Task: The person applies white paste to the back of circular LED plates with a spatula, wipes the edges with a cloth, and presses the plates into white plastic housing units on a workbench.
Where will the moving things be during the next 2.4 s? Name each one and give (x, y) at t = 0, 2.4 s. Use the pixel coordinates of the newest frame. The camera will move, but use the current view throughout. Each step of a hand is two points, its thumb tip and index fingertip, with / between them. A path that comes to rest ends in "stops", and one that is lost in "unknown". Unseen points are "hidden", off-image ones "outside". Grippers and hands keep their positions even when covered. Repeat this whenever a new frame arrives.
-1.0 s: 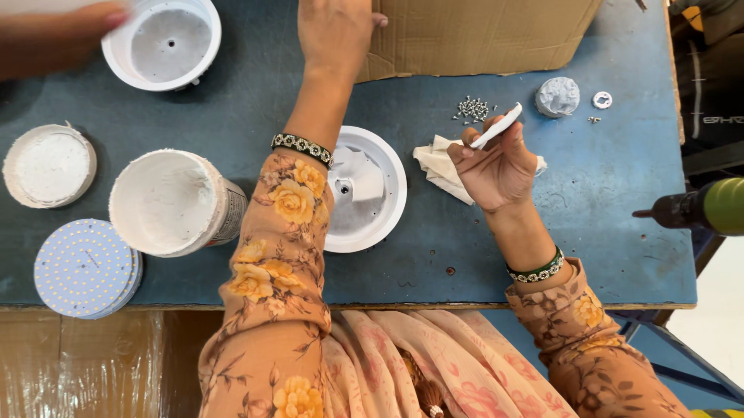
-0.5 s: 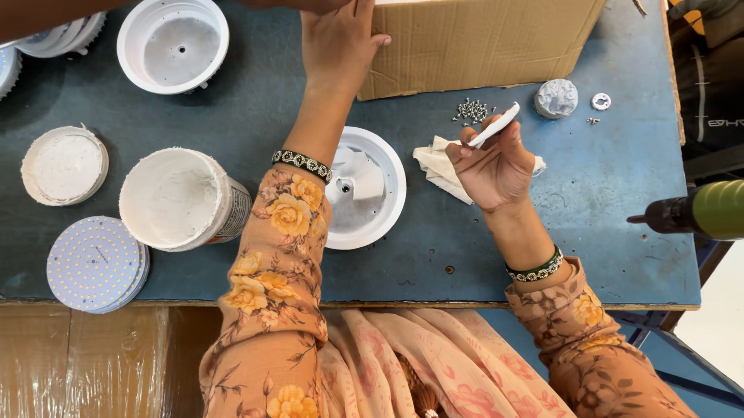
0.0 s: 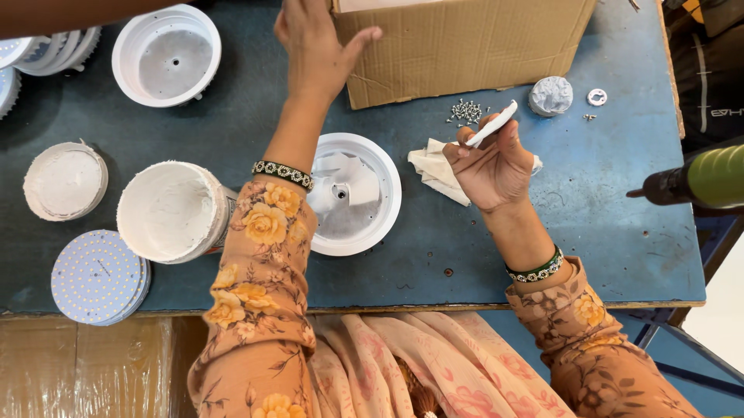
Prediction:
small flat metal spatula: (493, 127) (498, 100)
left hand: (391, 20)/outside (214, 123)/(143, 59)
right hand: (517, 124)/(506, 127) (521, 93)/(509, 95)

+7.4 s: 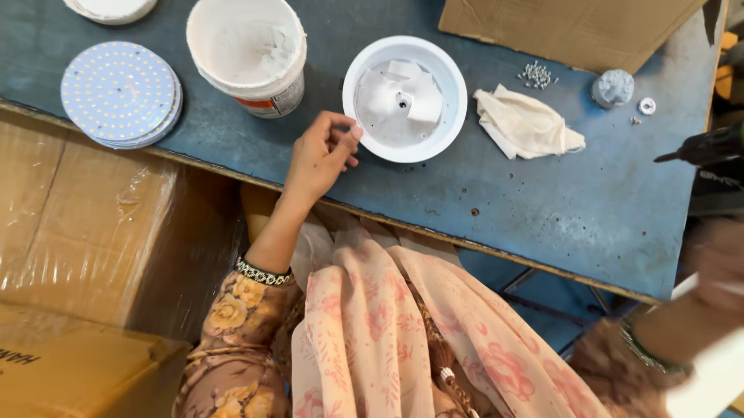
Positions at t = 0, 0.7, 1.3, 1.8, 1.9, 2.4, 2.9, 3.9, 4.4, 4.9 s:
small flat metal spatula: hidden (401, 79) (406, 65) (391, 71) (384, 75) (371, 117) (405, 143) (402, 138) (443, 91) (425, 99)
round white plastic housing: (405, 99) (405, 99) (406, 101) (405, 99) (404, 99) (404, 102) (406, 108) (408, 108) (411, 116) (403, 106)
left hand: (361, 130)/(352, 122) (364, 107)/(350, 80) (364, 109)/(347, 82) (366, 104)/(349, 80) (365, 101)/(350, 78) (358, 101)/(345, 78) (359, 101)/(347, 79) (361, 102)/(350, 81) (377, 138)/(362, 147) (371, 133)/(365, 147)
right hand: outside/(741, 211) (418, 82)/(404, 79) (419, 68)/(414, 58) (400, 76)/(397, 69) (392, 80)/(388, 73) (393, 122)/(373, 123) (447, 149)/(413, 154) (427, 142)/(407, 143) (452, 95)/(442, 81) (440, 101)/(428, 91)

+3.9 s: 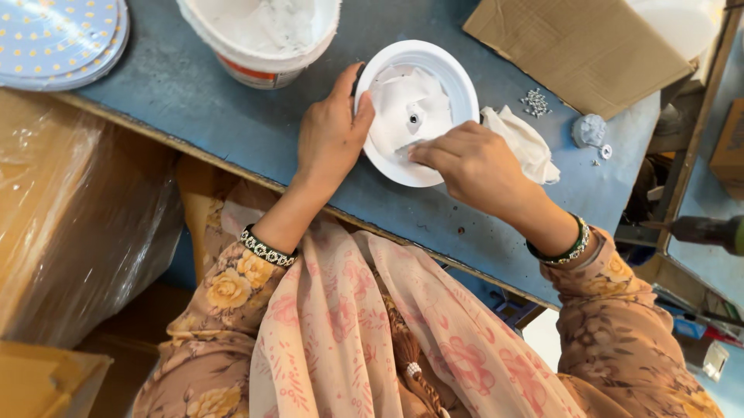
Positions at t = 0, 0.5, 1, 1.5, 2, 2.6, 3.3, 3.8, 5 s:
small flat metal spatula: (413, 150) (464, 110) (441, 111) (447, 130) (436, 125) (435, 108) (492, 106) (496, 104) (457, 173)
circular LED plate: (49, 26) (49, 26) (49, 26) (49, 26) (49, 26) (49, 26) (49, 26) outside (388, 136)
left hand: (369, 95)/(358, 65) (384, 142)/(361, 146) (381, 138)/(367, 149) (384, 138)/(367, 151) (383, 136)/(366, 150) (383, 138)/(367, 150) (336, 150)/(324, 129) (159, 46)/outside (370, 177)/(357, 54)
right hand: (438, 160)/(417, 157) (472, 116)/(467, 100) (455, 117)/(448, 104) (460, 145)/(451, 137) (452, 140)/(445, 126) (442, 113)/(439, 106) (508, 105)/(504, 94) (511, 106)/(506, 95) (453, 178)/(453, 166)

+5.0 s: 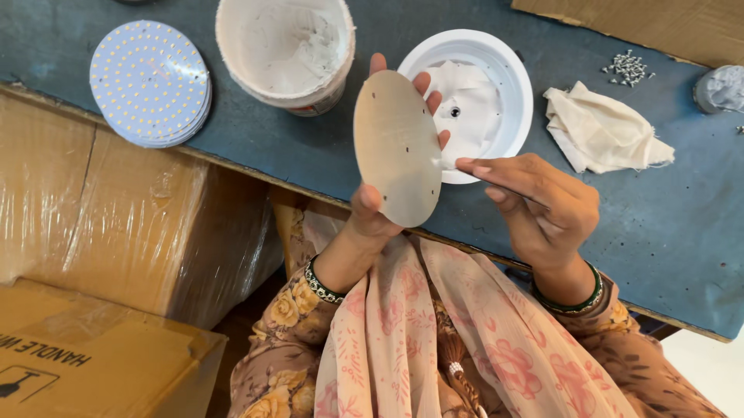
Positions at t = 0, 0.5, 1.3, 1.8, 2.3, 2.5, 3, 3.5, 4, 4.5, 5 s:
small flat metal spatula: (488, 174) (437, 170) (513, 144) (472, 117) (466, 132) (462, 147) (465, 156) (463, 186) (455, 202) (485, 165) (444, 161)
circular LED plate: (398, 147) (399, 151) (433, 148) (435, 168) (440, 167) (437, 164) (433, 157) (419, 159) (412, 155) (415, 148) (409, 152)
left hand: (375, 193)/(378, 66) (404, 226)/(365, 78) (410, 213)/(419, 61) (417, 239)/(434, 76) (437, 234)/(429, 83) (438, 229)/(420, 86) (408, 200)/(420, 75) (341, 117)/(450, 89) (336, 116)/(435, 87) (351, 126)/(425, 68) (340, 124)/(427, 75)
right hand: (485, 180)/(481, 168) (455, 180)/(451, 170) (539, 157)/(538, 140) (485, 128)/(484, 109) (486, 140)/(484, 129) (476, 157)/(472, 144) (492, 174)/(490, 161) (489, 204)/(489, 202) (496, 209)/(478, 210) (511, 174)/(511, 171) (477, 172)/(469, 169)

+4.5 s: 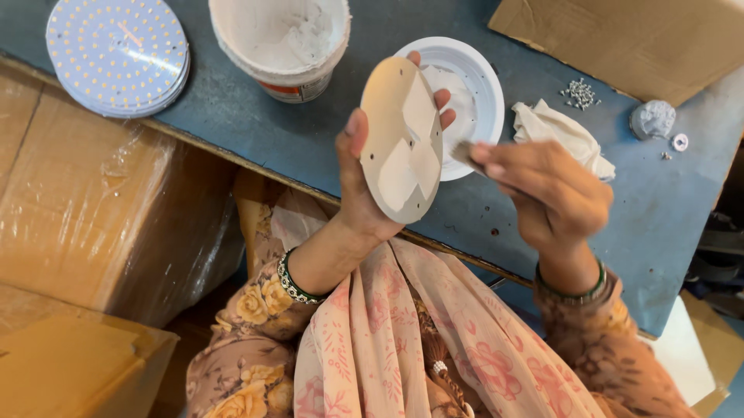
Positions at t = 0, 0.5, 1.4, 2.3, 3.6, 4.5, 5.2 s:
small flat metal spatula: (470, 156) (431, 151) (441, 192) (422, 171) (408, 165) (421, 171) (433, 155)
circular LED plate: (401, 139) (395, 143) (381, 117) (375, 127) (361, 121) (360, 115) (349, 114)
left hand: (345, 108)/(415, 65) (334, 105)/(417, 72) (327, 106)/(366, 45) (307, 131)/(353, 52) (285, 132)/(341, 50) (290, 131)/(348, 42) (277, 126)/(332, 43)
right hand: (492, 165)/(492, 162) (460, 163)/(455, 158) (472, 193)/(469, 189) (451, 180)/(452, 179) (432, 188)/(432, 182) (461, 172)/(454, 179) (465, 153)/(463, 160)

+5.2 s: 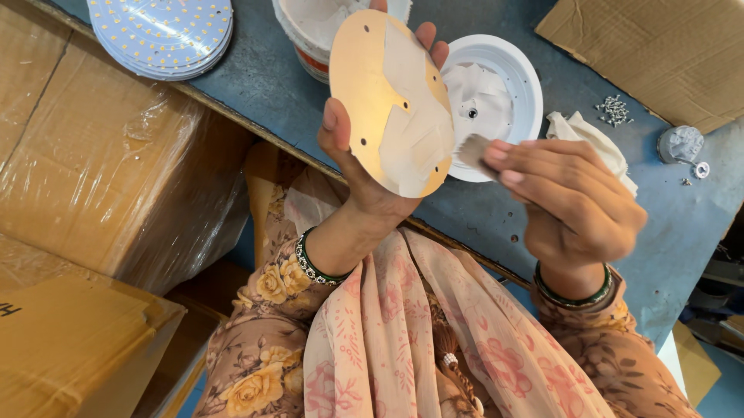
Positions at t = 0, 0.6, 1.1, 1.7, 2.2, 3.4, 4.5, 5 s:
small flat metal spatula: (480, 156) (469, 192) (479, 189) (522, 163) (438, 177) (460, 151) (426, 132) (435, 178)
circular LED plate: (392, 104) (382, 103) (388, 117) (396, 144) (381, 145) (419, 164) (385, 137) (371, 138)
left hand: (323, 108)/(382, 29) (294, 111)/(365, 18) (296, 117)/(380, 39) (345, 208)/(406, 156) (376, 208)/(385, 201) (425, 268)/(407, 86) (315, 118)/(405, 55) (286, 96)/(402, 67)
right hand: (512, 157)/(511, 164) (496, 206)/(500, 206) (501, 210)/(503, 207) (532, 171)/(536, 157) (464, 190)/(453, 178) (448, 149)/(450, 133) (443, 154)/(441, 143) (456, 204)/(449, 194)

